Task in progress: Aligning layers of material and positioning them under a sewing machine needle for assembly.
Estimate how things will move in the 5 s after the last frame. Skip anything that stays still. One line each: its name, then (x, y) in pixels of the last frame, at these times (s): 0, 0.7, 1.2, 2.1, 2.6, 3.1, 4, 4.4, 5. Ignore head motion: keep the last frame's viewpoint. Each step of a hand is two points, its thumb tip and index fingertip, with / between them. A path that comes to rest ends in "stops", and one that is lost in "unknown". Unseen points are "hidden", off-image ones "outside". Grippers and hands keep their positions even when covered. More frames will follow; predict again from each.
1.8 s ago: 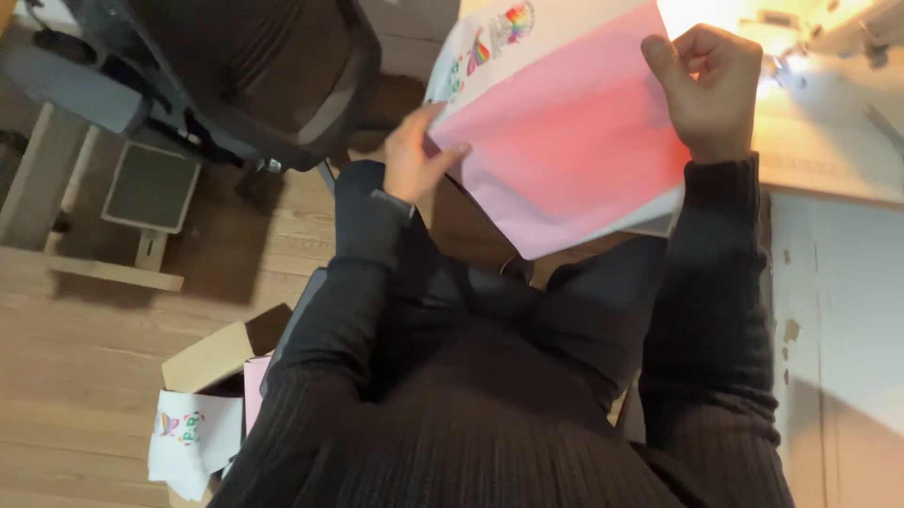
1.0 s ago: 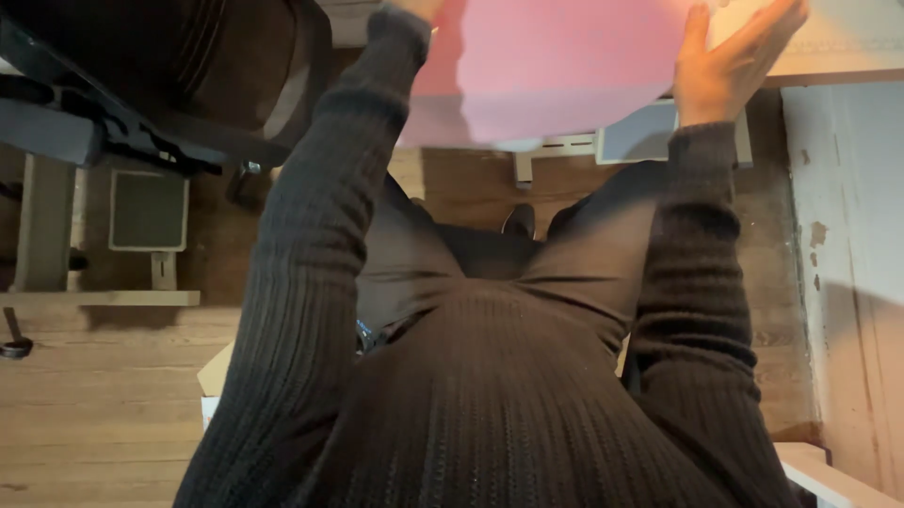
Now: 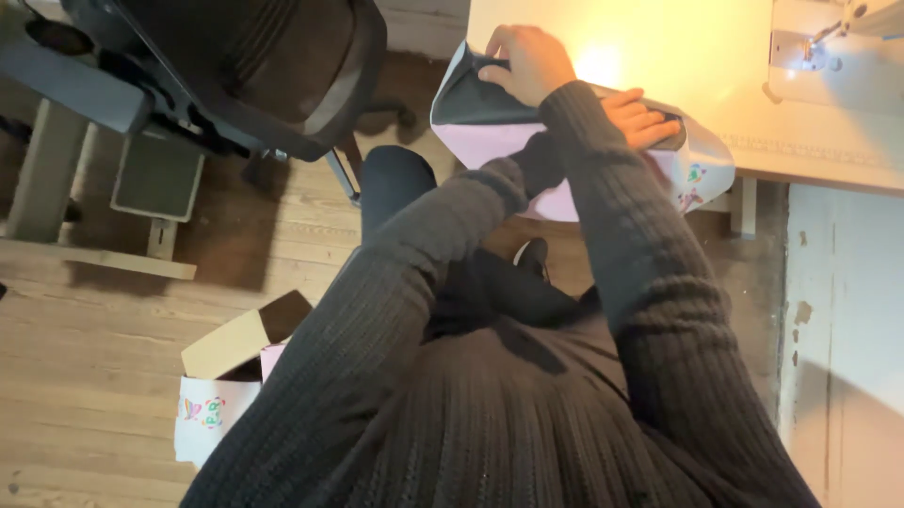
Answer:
pink and white fabric bag with eyelets: (530, 141) (473, 226) (426, 286) (441, 206) (430, 90) (497, 110) (523, 65) (521, 63) (512, 58)
left hand: (650, 161)/(675, 123) (480, 238)/(479, 181) (473, 256)/(443, 270) (379, 62)/(364, 29) (267, 157)/(270, 136) (473, 131)/(438, 101) (466, 31)/(492, 62) (466, 29)/(465, 82) (446, 12)/(459, 58)
right hand: (484, 78)/(496, 52) (537, 252)/(536, 245) (504, 302)/(504, 299) (504, 171)/(487, 136) (545, 71)/(539, 26) (573, 190)/(552, 203) (563, 7)/(582, 9) (557, 13)/(584, 22) (557, 6)/(580, 9)

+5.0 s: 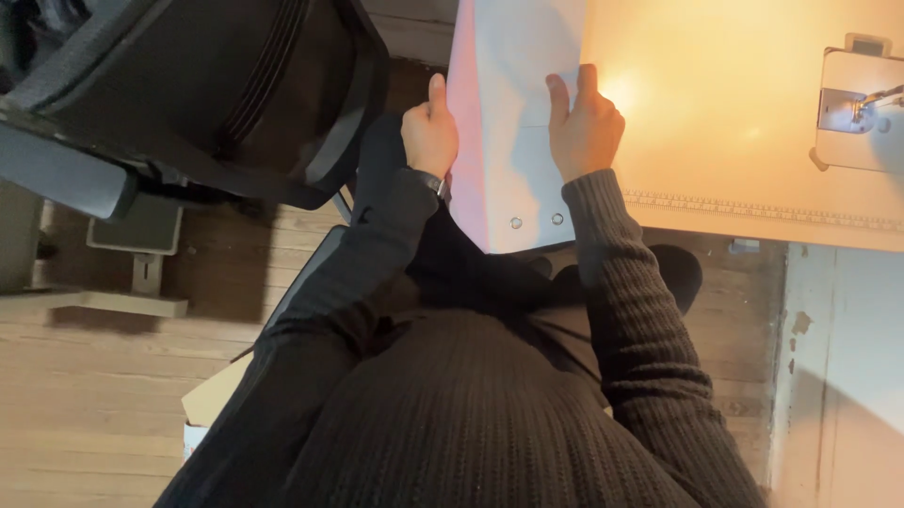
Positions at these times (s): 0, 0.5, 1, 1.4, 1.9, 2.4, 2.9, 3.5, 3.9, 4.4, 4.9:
pink and white fabric bag with eyelets: (508, 124) (521, 130) (523, 130) (512, 139) (521, 129) (528, 142) (535, 152) (528, 155) (533, 154) (535, 157) (535, 172)
left hand: (441, 79)/(454, 116) (457, 69)/(468, 121) (452, 55)/(459, 96) (468, 137)/(487, 166) (471, 137)/(499, 152) (470, 155)/(493, 182) (467, 159)/(486, 162) (474, 175)/(489, 185) (472, 171)/(487, 182) (473, 169)/(492, 189) (481, 198)/(494, 201)
right hand: (555, 79)/(579, 80) (566, 66)/(590, 73) (579, 66)/(592, 73) (553, 68)/(577, 61) (520, 161)/(581, 119) (515, 169)/(584, 162) (523, 188)/(587, 188) (522, 195)/(586, 183) (533, 191)/(594, 183) (539, 187)/(591, 187) (560, 212)/(586, 225)

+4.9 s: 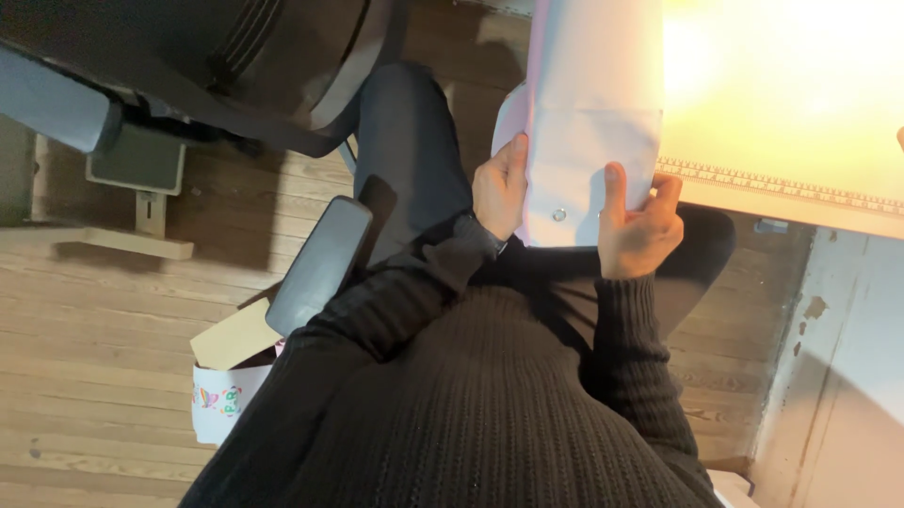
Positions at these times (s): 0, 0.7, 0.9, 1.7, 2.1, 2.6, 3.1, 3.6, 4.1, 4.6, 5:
pink and white fabric bag with eyelets: (586, 120) (581, 126) (574, 122) (591, 125) (583, 130) (585, 133) (568, 144) (573, 142) (574, 154) (577, 159) (581, 161)
left hand: (520, 145)/(531, 151) (528, 178)/(532, 174) (517, 165)/(518, 159) (523, 122)/(521, 151) (512, 113)/(514, 141) (514, 133)/(514, 149) (512, 150)/(517, 160) (515, 129)/(531, 125) (507, 125)/(504, 153) (501, 137)/(508, 151) (507, 143)/(511, 153)
right hand: (609, 169)/(636, 187) (613, 198)/(632, 214) (622, 199)/(632, 218) (629, 122)/(647, 130) (619, 132)/(643, 159) (619, 158)/(656, 159) (603, 177)/(632, 198) (601, 183)/(630, 159) (612, 146)/(629, 160) (623, 170)/(637, 176) (624, 177)/(634, 181)

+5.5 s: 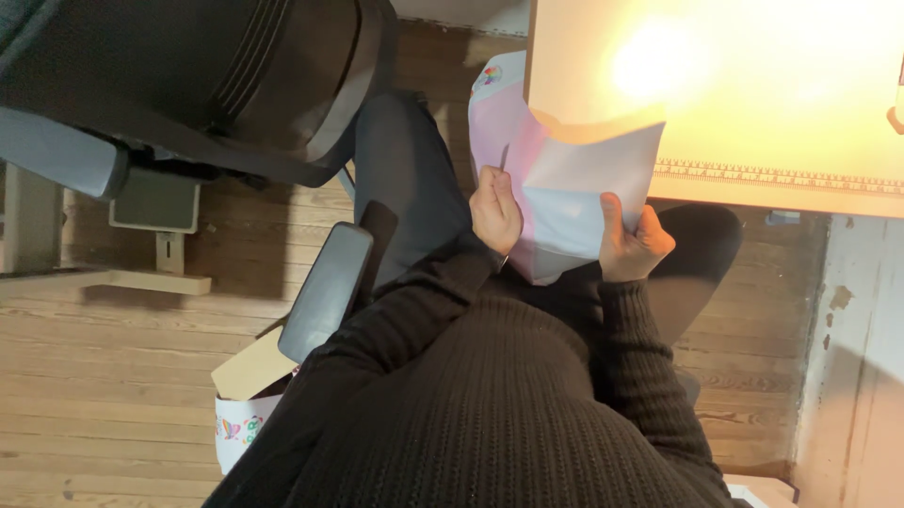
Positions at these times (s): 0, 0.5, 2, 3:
pink and white fabric bag with eyelets: (558, 183) (555, 199) (551, 219) (728, 345)
left hand: (501, 172)/(505, 179) (493, 161)/(495, 158) (496, 175)/(507, 186) outside
right hand: (609, 196)/(617, 205) (610, 201)/(624, 206) (596, 198)/(609, 196) (810, 181)/(789, 107)

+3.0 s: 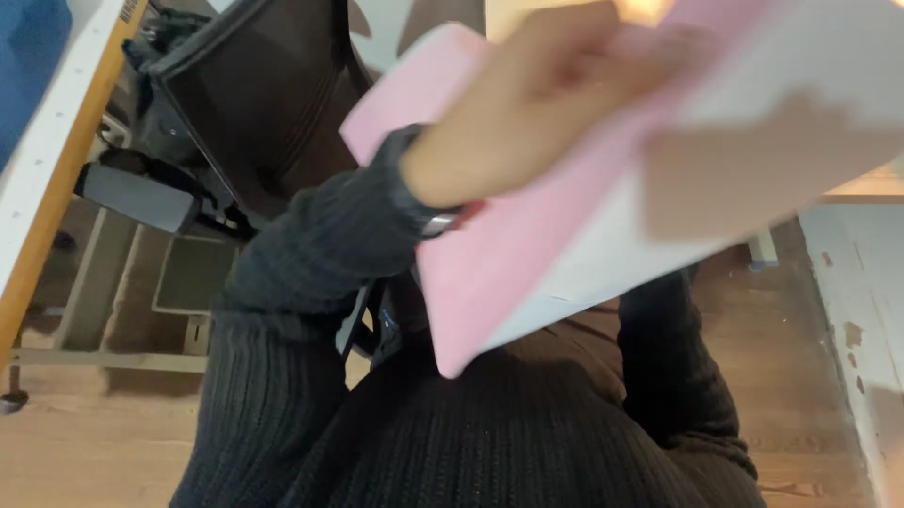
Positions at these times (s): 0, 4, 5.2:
pink and white fabric bag with eyelets: (607, 205) (610, 263) (576, 231)
left hand: (651, 72)/(653, 78) (572, 252)/(581, 234) (521, 196)/(501, 170)

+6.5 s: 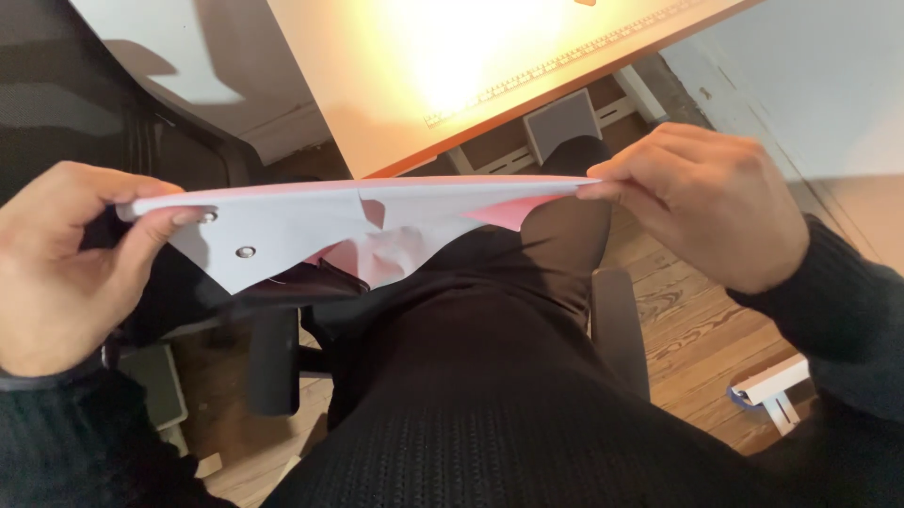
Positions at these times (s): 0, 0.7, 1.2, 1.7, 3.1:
pink and white fabric bag with eyelets: (367, 226) (363, 118) (366, 139) (388, 158) (419, 168)
right hand: (596, 196)/(610, 184) (479, 125)/(475, 131) (484, 149)/(480, 152) (476, 164)/(474, 169) (490, 125)/(489, 149)

